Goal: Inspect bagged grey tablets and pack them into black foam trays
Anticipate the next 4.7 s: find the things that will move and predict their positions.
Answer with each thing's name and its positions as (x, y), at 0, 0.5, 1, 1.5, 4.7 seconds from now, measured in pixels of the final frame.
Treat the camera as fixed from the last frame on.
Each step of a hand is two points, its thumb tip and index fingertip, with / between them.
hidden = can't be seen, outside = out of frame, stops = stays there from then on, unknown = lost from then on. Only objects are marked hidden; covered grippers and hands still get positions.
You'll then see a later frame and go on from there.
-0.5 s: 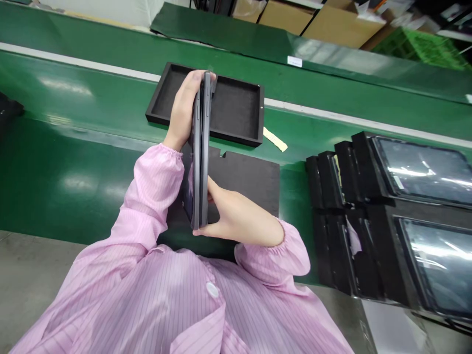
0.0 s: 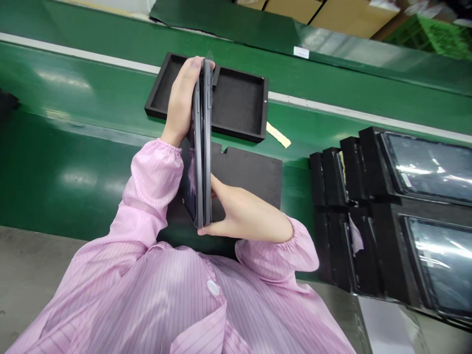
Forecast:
grey tablet in clear bag: (207, 144) (213, 140) (214, 135) (210, 129) (224, 141)
left hand: (197, 57)/(214, 70) (206, 63)/(219, 72) (203, 61)/(216, 71) (196, 65)/(208, 76) unknown
right hand: (200, 233)/(191, 172) (214, 202)/(199, 175) (218, 192)/(218, 208) (219, 183)/(237, 204) (223, 183)/(236, 213)

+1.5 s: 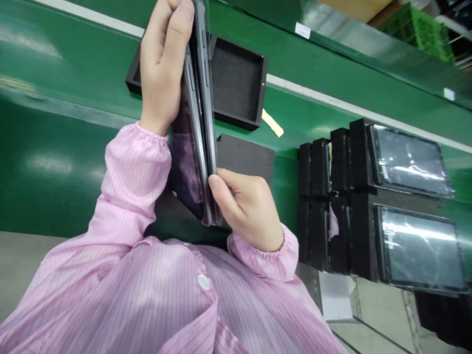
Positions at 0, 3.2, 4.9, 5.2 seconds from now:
grey tablet in clear bag: (207, 108) (222, 125) stops
right hand: (214, 176)/(234, 200) (219, 176)/(232, 210) (221, 159)/(247, 197) (225, 160)/(238, 199)

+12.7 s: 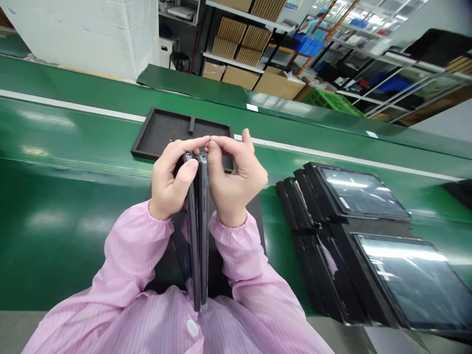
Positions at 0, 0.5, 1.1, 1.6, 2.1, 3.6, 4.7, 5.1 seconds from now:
grey tablet in clear bag: (204, 228) (209, 208) (187, 186) (194, 178) (199, 177) stops
grey tablet in clear bag: (192, 231) (196, 213) (182, 195) (188, 190) stops
left hand: (196, 161)/(211, 141) (199, 154)/(213, 144) (170, 138)/(179, 137) (176, 141)/(183, 137) (177, 138)/(186, 134) (172, 132)/(175, 146) (181, 135)/(184, 145) (176, 140)/(190, 138)
right hand: (213, 145)/(200, 141) (215, 140)/(216, 147) (197, 238)/(201, 200) (203, 220)/(209, 191) (204, 221)/(217, 188) (202, 227)/(200, 225) (203, 224)/(198, 231) (203, 227)/(204, 235)

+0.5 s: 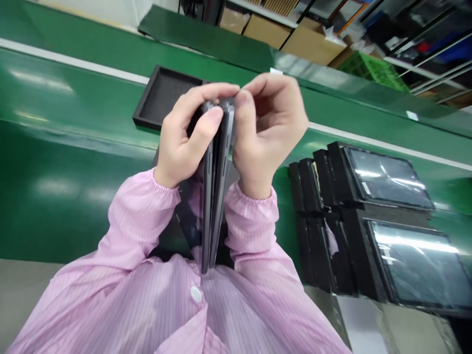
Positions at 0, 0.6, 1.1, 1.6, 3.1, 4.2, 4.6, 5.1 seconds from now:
grey tablet in clear bag: (222, 182) (196, 156) (205, 149) (211, 147) (208, 150) (210, 151) (211, 151) (206, 172)
grey tablet in clear bag: (206, 187) (188, 168) (196, 163) (200, 159) (195, 162) (196, 162) (197, 162) (195, 176)
left hand: (217, 110)/(236, 99) (179, 94)/(188, 97) (186, 97)/(194, 95) (186, 95)/(197, 93) (180, 91)/(184, 108) (192, 91)/(194, 108) (186, 97)/(202, 98) (196, 97)/(203, 96)
right hand: (240, 91)/(238, 104) (204, 213)/(212, 174) (211, 196)/(220, 165) (212, 196)/(230, 161) (211, 203)/(209, 200) (212, 200)/(205, 206) (211, 202)/(212, 211) (190, 224)/(189, 191)

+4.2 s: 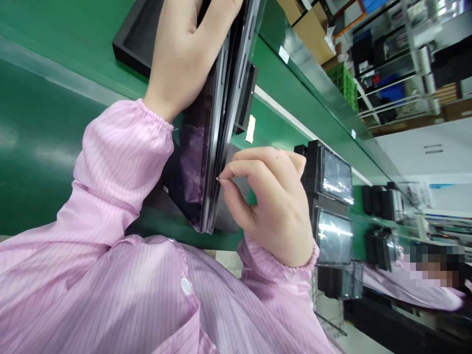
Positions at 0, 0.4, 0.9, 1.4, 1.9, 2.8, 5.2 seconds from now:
grey tablet in clear bag: (233, 110) (238, 110) (232, 136) (227, 145) (244, 73) (231, 74) (231, 74)
grey tablet in clear bag: (211, 123) (214, 123) (213, 140) (187, 170) (192, 163) (221, 170) (268, 194)
left hand: outside/(236, 25) outside/(254, 10) outside outside outside unknown
right hand: (229, 174)/(221, 181) (227, 177)/(231, 187) (199, 200)/(195, 159) (241, 173)/(237, 167) (263, 65)/(258, 69) (243, 110)/(289, 16) (242, 275)/(285, 212)

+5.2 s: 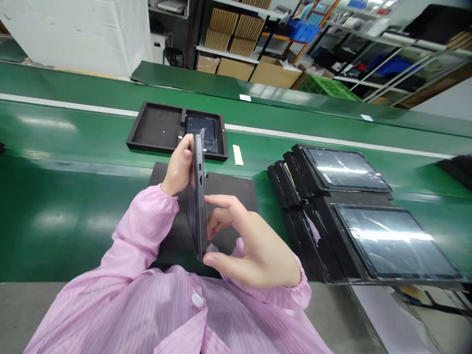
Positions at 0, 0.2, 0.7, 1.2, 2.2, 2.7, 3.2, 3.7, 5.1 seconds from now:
grey tablet in clear bag: (198, 197) (202, 201) (215, 214) (194, 196) (157, 182) (178, 185) (179, 183) (178, 181) (233, 211)
left hand: (187, 143)/(193, 153) (188, 154)/(195, 161) (208, 165)/(219, 163) (164, 138)/(180, 147) (127, 117)/(157, 124) (167, 216)/(169, 194) (169, 214)/(171, 197) (167, 213)/(170, 197) (165, 204)/(172, 194)
right hand: (200, 253)/(202, 202) (200, 246)/(202, 196) (196, 219)/(208, 171) (205, 250)/(193, 187) (187, 199)/(190, 187) (213, 196)/(214, 193) (129, 270)/(128, 276) (142, 249)/(146, 249) (230, 247)/(219, 234)

